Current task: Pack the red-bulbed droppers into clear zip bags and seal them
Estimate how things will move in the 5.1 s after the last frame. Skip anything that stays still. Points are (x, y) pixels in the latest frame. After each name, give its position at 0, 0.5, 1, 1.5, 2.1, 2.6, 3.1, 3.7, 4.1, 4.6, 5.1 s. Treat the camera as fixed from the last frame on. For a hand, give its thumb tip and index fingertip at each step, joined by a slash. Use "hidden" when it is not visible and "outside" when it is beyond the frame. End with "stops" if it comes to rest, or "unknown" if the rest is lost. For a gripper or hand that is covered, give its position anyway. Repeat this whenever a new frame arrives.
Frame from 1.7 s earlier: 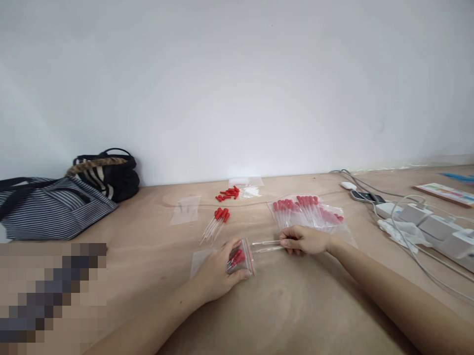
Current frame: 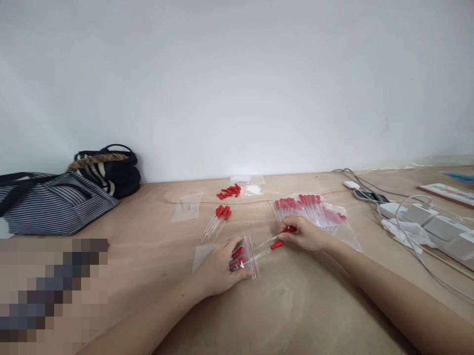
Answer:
pair of red-bulbed droppers: (272, 244) (272, 242) (267, 244) (258, 247) (255, 254) (251, 259) (247, 263) hidden hidden hidden hidden
red-bulbed dropper: hidden hidden hidden hidden hidden hidden hidden hidden hidden (223, 224) (260, 226)
left hand: (249, 274)/(247, 243) (250, 272)/(247, 241) (250, 270)/(248, 243) (251, 272)/(249, 243) (253, 272)/(250, 244) (254, 270)/(250, 247) (246, 302)/(246, 241) (249, 285)/(249, 245) (249, 287)/(248, 246) (247, 288)/(243, 242) (247, 279)/(242, 240)
right hand: (279, 237)/(283, 239) (279, 232)/(283, 235) (272, 237)/(277, 240) (261, 245)/(260, 242) (272, 253)/(268, 245) (258, 264)/(254, 258) (255, 273)/(248, 261) (246, 270)/(252, 262) (238, 216)/(229, 213) (233, 216)/(229, 216) (271, 229)/(266, 229)

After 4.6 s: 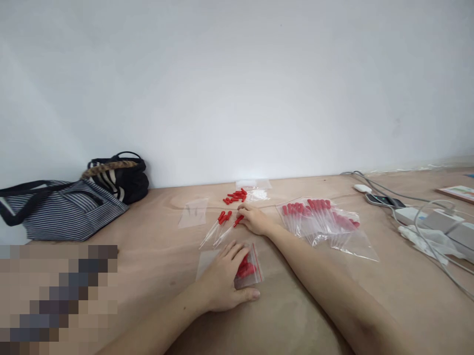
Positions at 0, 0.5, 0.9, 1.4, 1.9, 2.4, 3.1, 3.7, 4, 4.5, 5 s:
clear zip bag with red droppers: (242, 268) (243, 264) (243, 264) (245, 265) (251, 273) (254, 275) (264, 281) (271, 249) (265, 245) (262, 243) (261, 238)
red-bulbed dropper: (230, 229) (269, 232) (278, 245) (276, 243) (267, 254) (263, 258) (267, 263) hidden hidden hidden hidden
left hand: (258, 297)/(252, 248) (257, 287)/(250, 245) (257, 286)/(249, 244) (258, 292)/(248, 240) (261, 295)/(257, 245) (265, 299)/(264, 249) (272, 315)/(271, 259) (261, 278)/(264, 266) (267, 271)/(259, 257) (260, 267)/(261, 267) (254, 260)/(258, 266)
right hand: (240, 221)/(236, 220) (280, 235)/(275, 234) (296, 242)/(288, 243) (292, 243)/(285, 243) (278, 256)/(269, 252) (272, 259)/(266, 249) (279, 260)/(262, 261) (298, 246)/(298, 249) (283, 257)/(279, 252) (287, 253)/(282, 254) (286, 251)/(281, 248)

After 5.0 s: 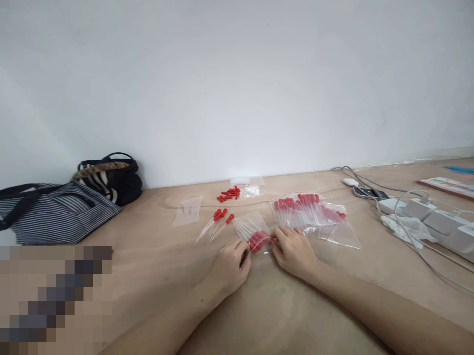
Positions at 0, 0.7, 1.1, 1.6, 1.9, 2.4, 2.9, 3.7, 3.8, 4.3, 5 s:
clear zip bag with red droppers: (253, 234) (255, 232) (256, 231) (257, 231) (256, 229) stops
left hand: (246, 254)/(250, 260) (245, 250)/(248, 257) (246, 251)/(247, 258) (254, 261)/(253, 251) (254, 252)/(254, 248) (249, 246)/(253, 253) stops
right hand: (277, 244)/(272, 242) (262, 250)/(253, 249) (261, 254)/(257, 251) (257, 251)/(254, 247) (265, 245)/(257, 243) (267, 246)/(262, 244) (259, 246)/(257, 245) (272, 239)/(259, 233) (269, 238)/(257, 237) (266, 247)/(260, 233) (273, 238)/(265, 236)

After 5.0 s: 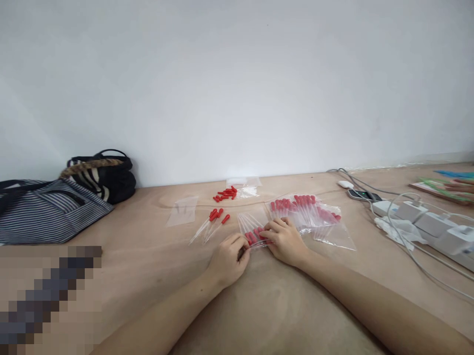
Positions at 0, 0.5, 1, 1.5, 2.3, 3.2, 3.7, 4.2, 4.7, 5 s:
left hand: (246, 249)/(249, 254) (244, 251)/(252, 250) (240, 247)/(249, 246) (241, 245)/(243, 248) (245, 246)/(251, 250) (241, 242)/(245, 243) (242, 241)/(247, 242) (242, 242)/(247, 244) stops
right hand: (269, 239)/(261, 237) (279, 244)/(274, 245) (274, 242)/(270, 242) (272, 242)/(273, 246) (263, 242)/(262, 245) (260, 236)/(257, 240) (257, 236)/(254, 239) (251, 238)/(248, 242) (259, 237)/(254, 240) (257, 241)/(253, 245)

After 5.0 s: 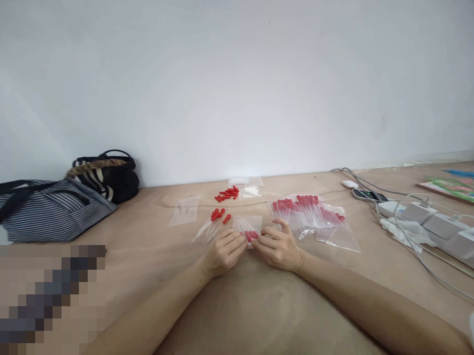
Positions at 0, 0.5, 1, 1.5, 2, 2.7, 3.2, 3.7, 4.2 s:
clear zip bag with red droppers: (248, 230) (248, 230) (269, 213) (277, 218) stops
clear zip bag: (184, 211) (184, 211) (186, 209) (188, 210) (208, 253) (218, 267) (218, 267) (217, 265) (220, 247)
bunch of red-bulbed droppers: (213, 223) (213, 223) (213, 223) (213, 223) (213, 223) (220, 218) (247, 226) (244, 228) (251, 227)
left hand: (245, 245)/(250, 246) (235, 239)/(246, 237) (200, 215)/(201, 212) (183, 217)/(184, 220) (186, 245)/(197, 248) (226, 226)/(221, 220) (248, 232)/(250, 225) (224, 291)/(234, 260) (241, 269)/(236, 229)
right hand: (258, 241)/(255, 246) (265, 237)/(267, 238) (268, 208)/(270, 206) (281, 208)/(284, 204) (255, 233)/(253, 232) (249, 235)/(250, 237) (249, 239)/(246, 216) (247, 232)/(245, 225) (260, 227)/(255, 224)

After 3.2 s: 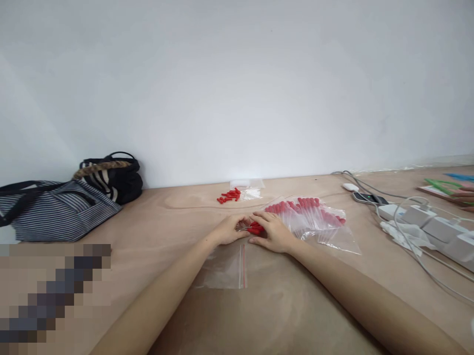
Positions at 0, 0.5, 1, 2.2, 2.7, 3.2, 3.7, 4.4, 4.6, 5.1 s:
clear zip bag: (221, 267) (220, 265) (222, 248) (216, 257) stops
bunch of red-bulbed droppers: (250, 228) (246, 230) (253, 228) (265, 244) (263, 243) (263, 244) (261, 248) (261, 250) (260, 253) (260, 248)
left hand: (249, 234)/(252, 226) (227, 291)/(236, 260) (243, 270)/(238, 230) (243, 281)/(236, 230) stops
right hand: (251, 240)/(248, 218) (249, 234)/(246, 227) (262, 229)/(257, 225) (276, 253)/(277, 256) (271, 255)/(273, 259) (272, 254)/(274, 258) (261, 253)/(264, 257) (264, 251)/(268, 256) (253, 262)/(254, 259) (270, 282)/(276, 271)

